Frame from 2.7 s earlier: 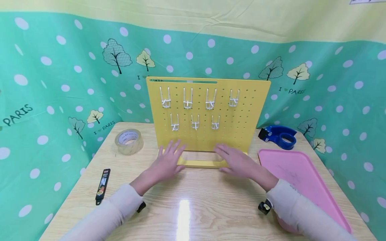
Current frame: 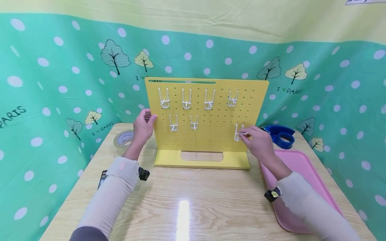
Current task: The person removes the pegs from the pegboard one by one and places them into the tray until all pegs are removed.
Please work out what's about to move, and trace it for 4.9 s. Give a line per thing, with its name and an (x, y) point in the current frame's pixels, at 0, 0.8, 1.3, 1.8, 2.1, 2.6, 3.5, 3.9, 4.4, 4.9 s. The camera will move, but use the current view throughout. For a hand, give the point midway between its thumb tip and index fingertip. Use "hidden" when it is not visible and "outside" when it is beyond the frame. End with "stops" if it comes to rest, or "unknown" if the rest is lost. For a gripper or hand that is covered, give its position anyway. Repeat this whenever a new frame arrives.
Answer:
white pegboard hook: (239, 134) (267, 157) stops
right hand: (238, 135) (266, 157) (267, 159) (267, 158) (270, 153) (261, 138) (213, 128) (198, 127) (192, 124) (191, 124)

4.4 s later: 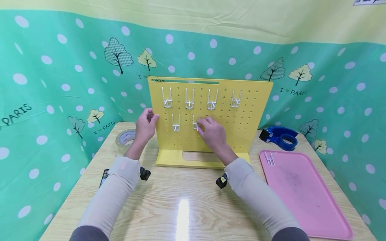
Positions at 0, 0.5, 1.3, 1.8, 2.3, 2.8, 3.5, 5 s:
white pegboard hook: (196, 124) (196, 124) (215, 130) (242, 137) (273, 141) (283, 153) (281, 160) hidden
right hand: (194, 124) (194, 124) (212, 130) (241, 138) (273, 142) (283, 154) (281, 161) (247, 138)

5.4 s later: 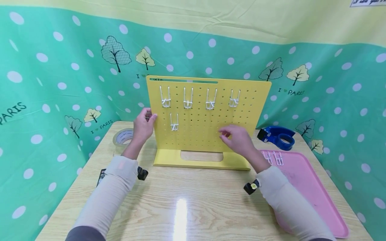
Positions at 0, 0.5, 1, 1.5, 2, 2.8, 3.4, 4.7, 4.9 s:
white pegboard hook: (174, 125) (174, 125) (174, 125) (174, 124) (173, 124) (188, 129) (232, 134) (292, 148) (294, 154)
right hand: (218, 135) (193, 129) (173, 127) (171, 125) (170, 125) (186, 131) (230, 137) (294, 150) (295, 155)

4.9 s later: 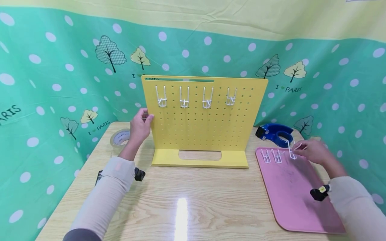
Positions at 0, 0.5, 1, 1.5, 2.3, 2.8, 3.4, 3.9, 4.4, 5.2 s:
white pegboard hook: (293, 151) (289, 159) stops
white pegboard hook: (231, 98) (231, 98) (231, 98) (231, 98) (231, 98) (231, 98) (230, 99) (233, 98) (253, 108) (303, 137)
right hand: (293, 153) (290, 160) (290, 161) (296, 146) (262, 111) (237, 100) (231, 98) (232, 97) (253, 109) (303, 139)

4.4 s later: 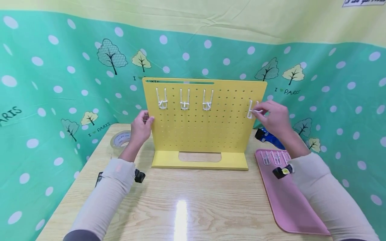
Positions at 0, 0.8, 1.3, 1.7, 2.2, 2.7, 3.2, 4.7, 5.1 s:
white pegboard hook: (252, 110) (302, 138) (300, 157) (299, 160) stops
right hand: (252, 111) (302, 141) (300, 159) (299, 162) (300, 160) (301, 142) (272, 131) (205, 103) (205, 102)

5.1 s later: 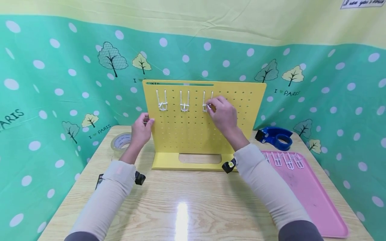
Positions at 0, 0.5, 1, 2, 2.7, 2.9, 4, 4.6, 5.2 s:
white pegboard hook: (207, 104) (208, 104) (232, 119) (269, 166) (271, 180) (271, 181) (271, 180) (271, 180) hidden
right hand: (205, 104) (207, 105) (231, 120) (269, 168) (270, 181) (270, 182) (266, 158) (233, 136) (208, 116)

